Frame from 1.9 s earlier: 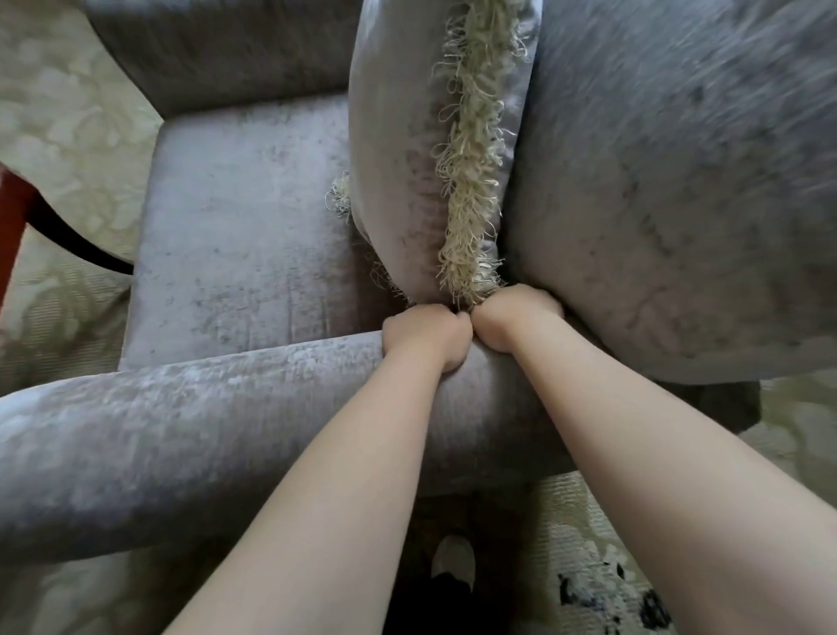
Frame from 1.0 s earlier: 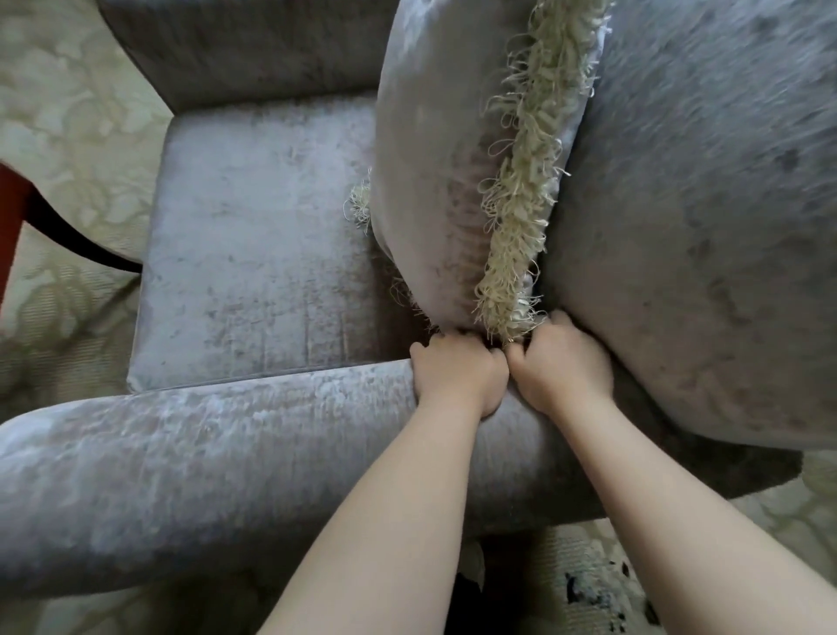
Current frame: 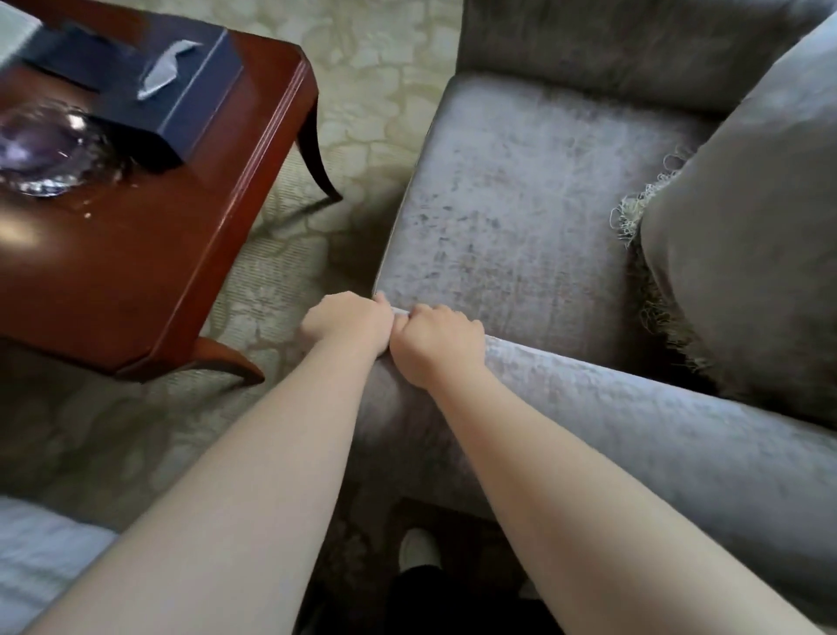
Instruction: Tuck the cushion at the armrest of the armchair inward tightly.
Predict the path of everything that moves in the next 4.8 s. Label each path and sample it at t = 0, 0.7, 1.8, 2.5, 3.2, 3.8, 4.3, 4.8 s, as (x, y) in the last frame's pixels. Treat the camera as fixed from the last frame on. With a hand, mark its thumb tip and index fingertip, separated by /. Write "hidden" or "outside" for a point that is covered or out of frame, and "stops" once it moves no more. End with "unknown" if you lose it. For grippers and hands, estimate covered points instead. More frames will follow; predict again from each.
grey velvet armchair: (602, 275) (615, 305) (674, 303) (705, 336) (700, 341) (670, 329) (614, 318) (608, 338)
left hand: (371, 296)/(341, 320) (355, 346)/(330, 349) outside/(808, 446) (827, 441)/(782, 431) (831, 492)/(792, 481) (603, 404)/(561, 388) (387, 349)/(339, 354) (372, 358)/(338, 354)
right hand: (400, 306)/(415, 320) (410, 348)/(427, 355) outside outside outside (694, 459)/(678, 444) (448, 366)/(462, 391) (444, 367)/(465, 385)

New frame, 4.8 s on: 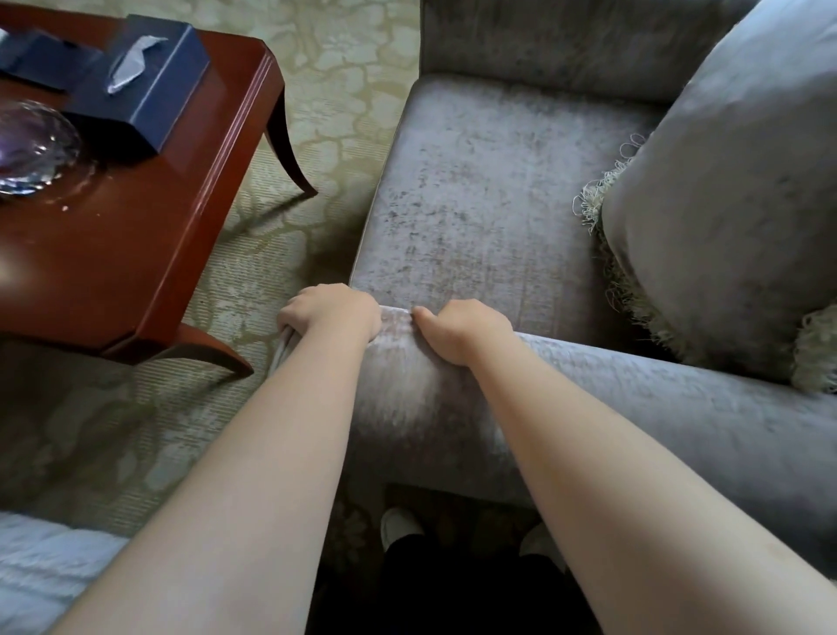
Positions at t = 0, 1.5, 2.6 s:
grey velvet armchair: (562, 262) (640, 268) (662, 285)
left hand: (350, 304)/(319, 307) (832, 412)/(794, 410) (790, 412)/(754, 417)
right hand: (417, 303)/(440, 326) (835, 398)/(832, 408) (826, 419)/(802, 422)

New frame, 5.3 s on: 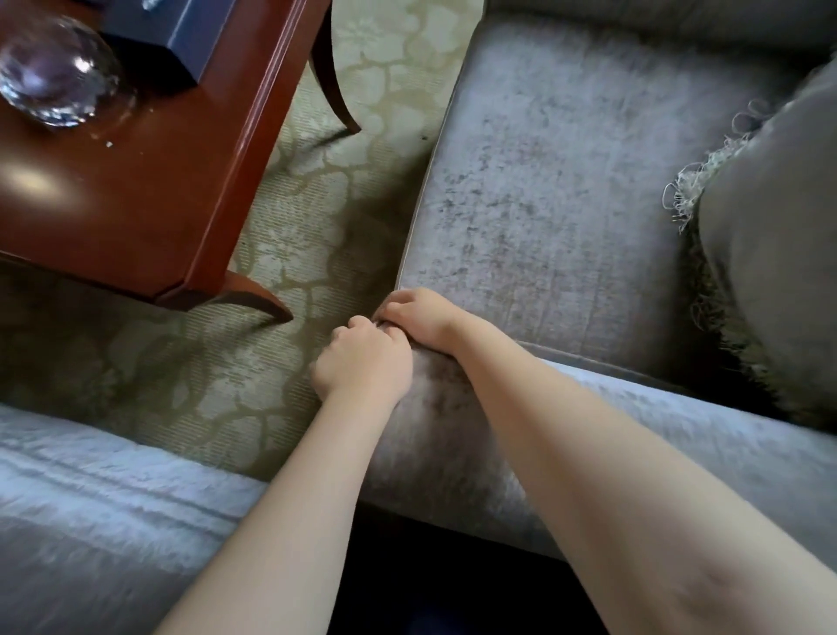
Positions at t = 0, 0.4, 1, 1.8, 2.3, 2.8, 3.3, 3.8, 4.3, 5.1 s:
grey velvet armchair: (647, 262) (701, 270) (746, 285) (795, 342) (757, 310) (714, 294) (637, 274) (618, 294) (658, 291) (723, 302)
left hand: (381, 322)/(358, 332) (681, 398)/(646, 384) outside outside/(834, 470) outside/(825, 469) (633, 367)/(586, 356) (369, 326)/(343, 339) (365, 336)/(360, 345) (375, 351)/(359, 366) outside
right hand: (388, 314)/(385, 321) (689, 388)/(684, 394) outside outside outside outside (385, 297)/(390, 307) (368, 327)/(364, 326) (375, 333)/(379, 346) outside

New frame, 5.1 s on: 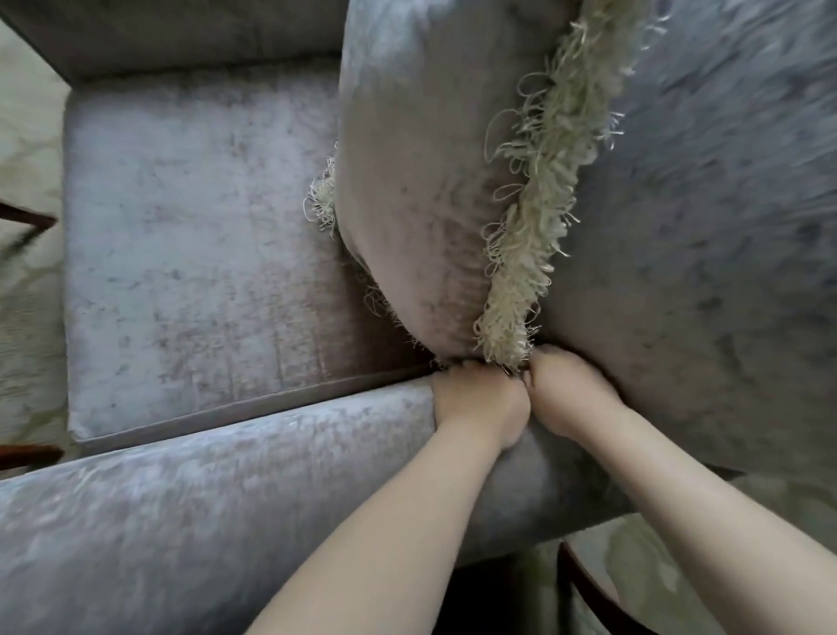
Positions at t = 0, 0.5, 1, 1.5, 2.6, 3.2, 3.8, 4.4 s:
grey velvet armchair: (314, 281) (313, 285) (312, 302) (312, 296) (335, 290) (351, 298) (323, 307) (320, 304)
left hand: (512, 375)/(488, 373) (481, 371)/(474, 374) (474, 401)/(464, 406) (474, 400)/(463, 403) outside outside (437, 421)/(412, 417) (484, 402)/(478, 404)
right hand: (519, 368)/(519, 366) (505, 361)/(499, 359) (511, 405)/(499, 399) (514, 398)/(503, 398) outside outside (543, 423)/(541, 422) (514, 390)/(505, 386)

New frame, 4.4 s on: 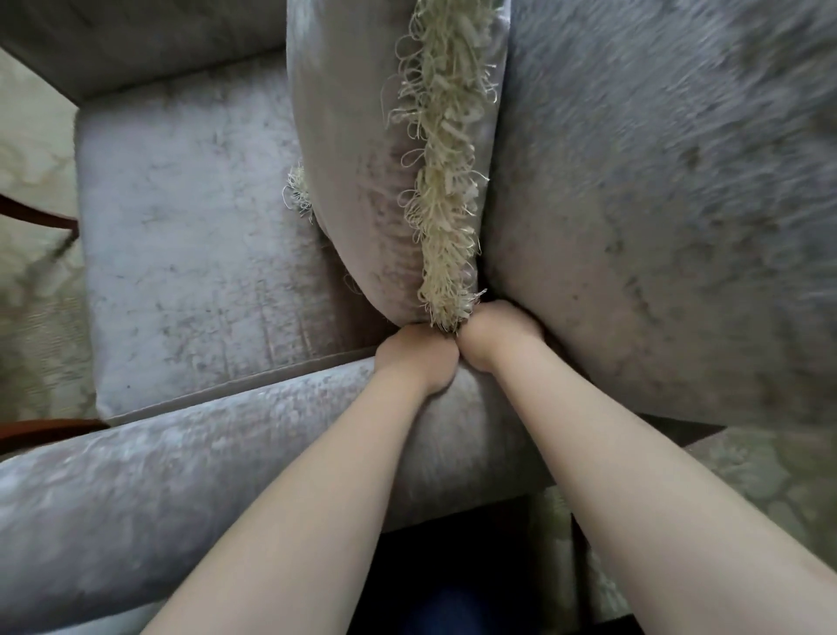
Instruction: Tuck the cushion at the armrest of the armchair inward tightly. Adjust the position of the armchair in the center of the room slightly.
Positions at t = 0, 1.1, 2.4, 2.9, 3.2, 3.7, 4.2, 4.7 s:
grey velvet armchair: (301, 268) (297, 259) (297, 259) (297, 259) (297, 259) (350, 157) outside outside
left hand: (436, 336)/(438, 341) (436, 257)/(417, 283) outside outside outside outside outside outside
right hand: (466, 323)/(463, 323) (563, 59)/(589, 53) outside outside outside outside outside outside

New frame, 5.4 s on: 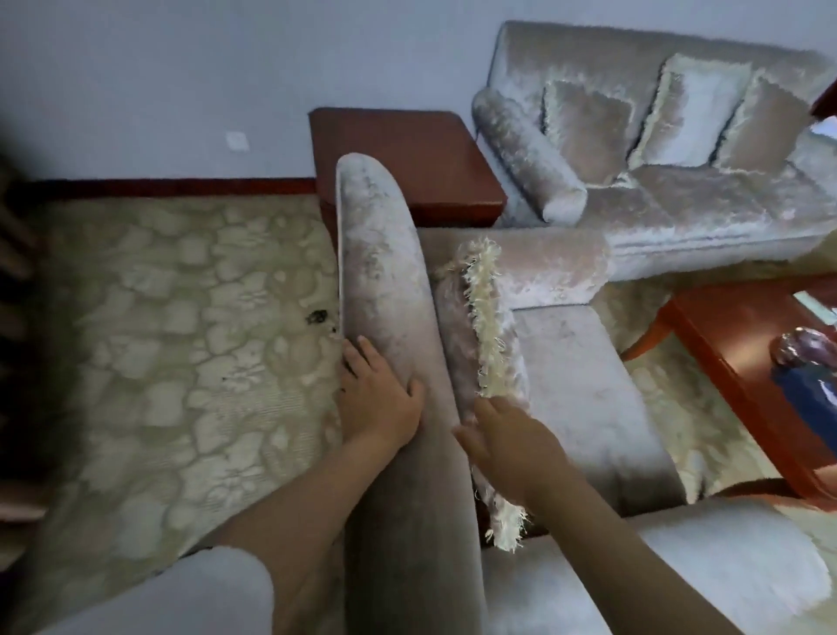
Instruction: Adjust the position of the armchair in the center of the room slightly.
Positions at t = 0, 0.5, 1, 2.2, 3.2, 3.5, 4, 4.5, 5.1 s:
grey velvet armchair: (523, 412) (523, 412) (557, 416) (517, 383) (503, 385) (514, 416) stops
left hand: (414, 375)/(356, 339) (412, 505)/(327, 494) outside outside outside outside (397, 611)/(398, 533) (465, 524)/(481, 473) (457, 539)/(495, 492)
right hand: (454, 425)/(463, 402) (367, 444)/(365, 406) (339, 623)/(342, 607) outside/(363, 634) outside outside/(390, 570) outside/(477, 542) (412, 631)/(475, 538) (434, 567)/(477, 586)

